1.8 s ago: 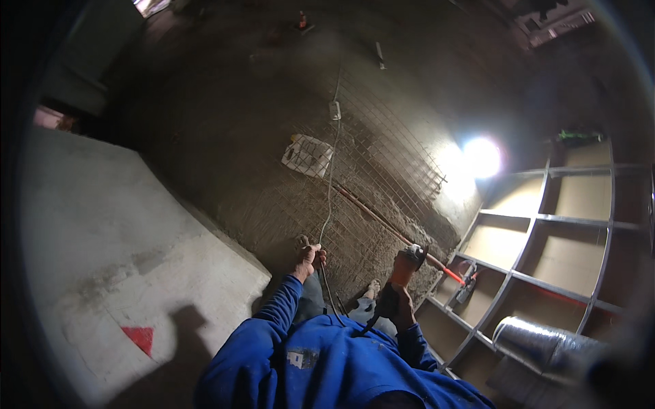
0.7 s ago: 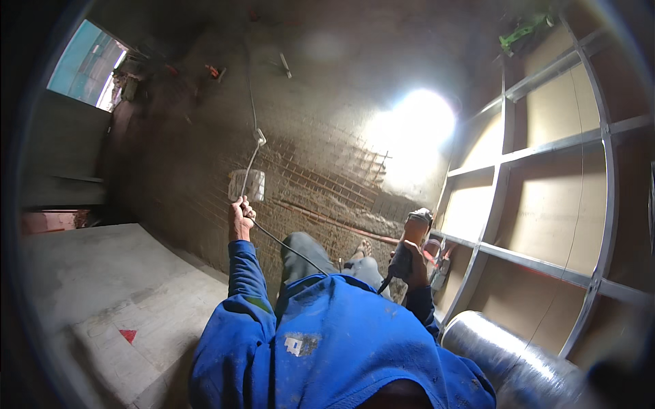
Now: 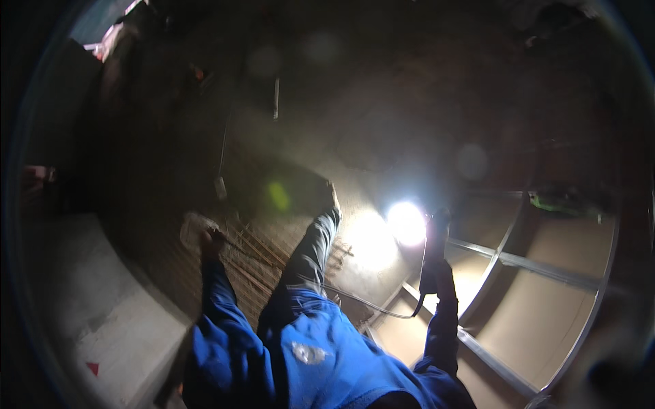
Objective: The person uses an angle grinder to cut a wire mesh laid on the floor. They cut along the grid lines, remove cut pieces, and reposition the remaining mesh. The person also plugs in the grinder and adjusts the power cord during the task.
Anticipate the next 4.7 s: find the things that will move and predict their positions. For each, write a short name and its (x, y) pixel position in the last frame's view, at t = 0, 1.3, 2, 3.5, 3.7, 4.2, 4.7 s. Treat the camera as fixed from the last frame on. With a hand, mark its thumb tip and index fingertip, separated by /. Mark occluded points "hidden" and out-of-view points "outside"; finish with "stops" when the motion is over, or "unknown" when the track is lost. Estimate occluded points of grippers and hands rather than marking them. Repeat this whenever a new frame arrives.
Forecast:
orange angle grinder: (435, 245) (338, 98) (339, 121) hidden hidden hidden hidden
power cord with white socket: (221, 190) (326, 135) (331, 145) stops
left hand: (203, 225)/(207, 222) (368, 163)/(363, 164) (285, 117)/(290, 108) (79, 319)/(70, 301) (114, 210)/(116, 202) (292, 185)/(292, 185) (267, 195)/(269, 205)
right hand: (427, 260)/(423, 262) (340, 111)/(345, 107) (350, 130)/(344, 128) (312, 154)/(304, 156) (296, 150)/(291, 150) (295, 124)/(281, 128) (286, 125)/(276, 128)

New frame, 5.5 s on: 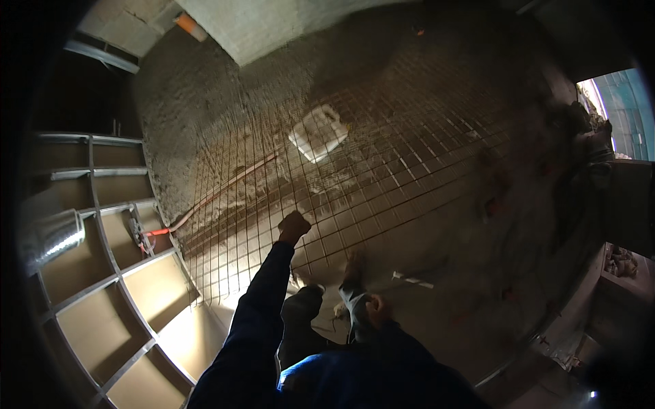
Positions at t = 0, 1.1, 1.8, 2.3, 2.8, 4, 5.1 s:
rusty wire mesh sheet: (333, 184) (327, 141) (277, 153) (269, 150) (306, 77) outside (154, 30)
left hand: (303, 225)/(299, 224) (270, 182)/(268, 185) (273, 175)/(274, 176) (276, 176)/(276, 178) (281, 182)/(283, 187) (292, 195)/(291, 187) (236, 86)/(243, 83)
right hand: (365, 304)/(371, 296) (417, 116)/(422, 111) (403, 110)/(412, 110) (403, 93)/(414, 102) (384, 53)/(392, 57) outside unknown

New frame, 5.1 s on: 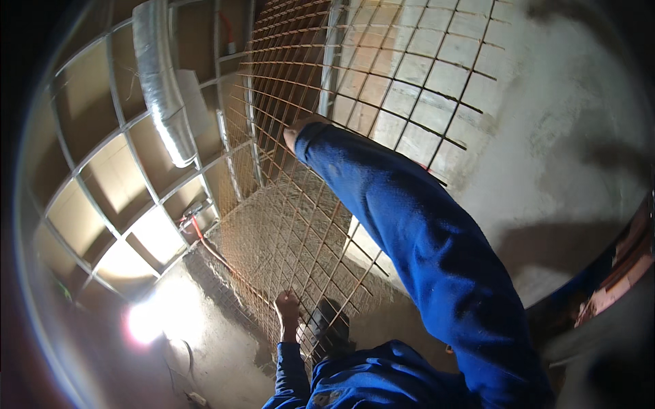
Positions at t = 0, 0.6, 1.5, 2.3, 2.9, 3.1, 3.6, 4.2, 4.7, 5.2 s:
rusty wire mesh sheet: (317, 189) (303, 162) (308, 154) (316, 151) (320, 141) (319, 147) (323, 161) (298, 166) (313, 167) (317, 166)
left hand: (290, 294)/(295, 296) (298, 268)/(300, 272) (306, 208)/(307, 215) (291, 199)/(292, 204) (294, 183)/(295, 186) (294, 192)/(294, 196) (310, 204)/(309, 206) (267, 229)/(257, 237) (249, 242)/(248, 248) (256, 250)/(251, 244)
right hand: (297, 146)/(297, 143) (315, 147)/(315, 143) (331, 148)/(338, 146) (334, 160)/(338, 160) (332, 157)/(336, 156) (333, 153)/(333, 153) (350, 172)/(356, 184) (352, 167)/(350, 172) (347, 166)/(346, 172) (351, 161)/(349, 165)

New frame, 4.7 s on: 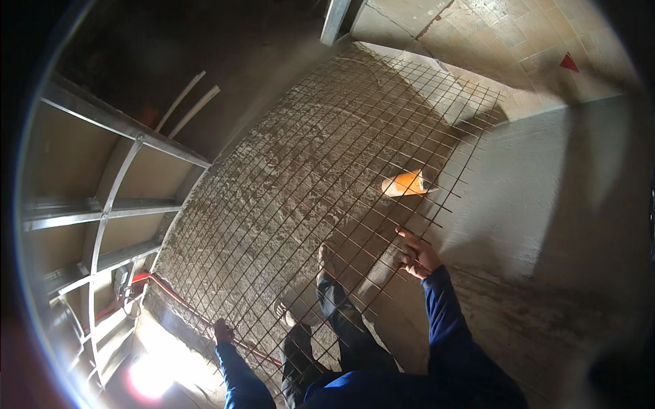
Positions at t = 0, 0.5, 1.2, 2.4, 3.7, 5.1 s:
rusty wire mesh sheet: (317, 204) (324, 198) (331, 196) (316, 215) (248, 345) (248, 345)
left hand: (220, 316)/(222, 320) (233, 318)/(222, 306) (229, 310)/(225, 309) (250, 312)/(247, 309) outside outside
right hand: (409, 236)/(398, 230) (420, 216)/(409, 212) (417, 224)/(408, 219) (426, 236)/(431, 229) (364, 369)/(368, 362) (326, 386)/(323, 376)

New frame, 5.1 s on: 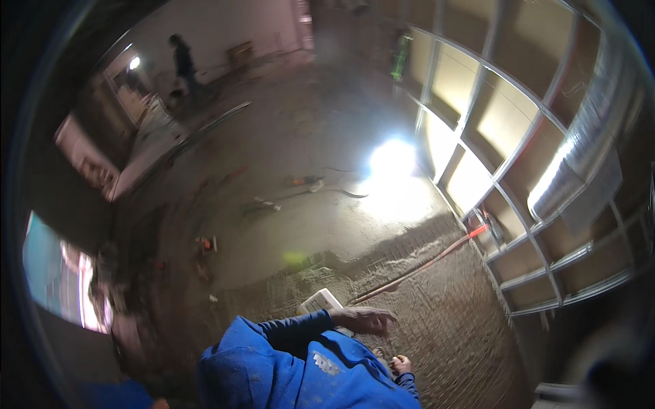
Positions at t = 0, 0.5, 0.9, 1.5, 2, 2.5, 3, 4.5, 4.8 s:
orange angle grinder: (299, 181) (299, 181) (299, 181) (299, 181) (299, 181) (299, 181) (299, 181) (296, 176) (297, 154)
power cord with white socket: (317, 186) (317, 186) (317, 186) (317, 186) (317, 186) (317, 186) (317, 186) (297, 187) (280, 184)
left hand: (383, 331)/(389, 320) (411, 398)/(423, 367) (380, 399)/(396, 367) (292, 366)/(291, 367) (299, 305)/(301, 309) (313, 272)/(311, 272) (307, 227)/(307, 228) (279, 194)/(281, 197) (268, 192)/(271, 194)
right hand: (395, 352)/(398, 351) (418, 361)/(421, 359) (409, 341)/(410, 338) (414, 334)/(418, 333) (403, 263)/(405, 263) (398, 204)/(400, 205) (379, 177)/(383, 179) (310, 178)/(308, 174) (311, 155)/(310, 152)

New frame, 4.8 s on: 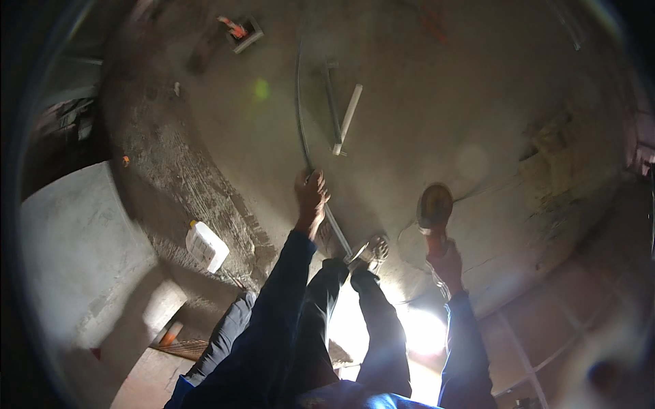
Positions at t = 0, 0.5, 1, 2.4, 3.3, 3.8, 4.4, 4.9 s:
orange angle grinder: (436, 227) (434, 325) (384, 333) outside (215, 401) (226, 405) outside (224, 408)
power cord with white socket: (330, 215) (175, 296) (212, 395) (225, 362) (231, 373) stops
left hand: (320, 169)/(316, 176) (187, 286)/(196, 283) (218, 394)/(220, 389) (235, 365)/(233, 361) (313, 406)/(316, 406) (276, 387)/(277, 387) (281, 385)/(281, 383) (283, 399)/(283, 398)
right hand: (429, 251)/(443, 243) (432, 328)/(448, 306) (410, 326)/(418, 300) outside/(296, 404) (236, 400)/(227, 386) (242, 406)/(235, 394) outside/(241, 406) (237, 408)/(230, 397)

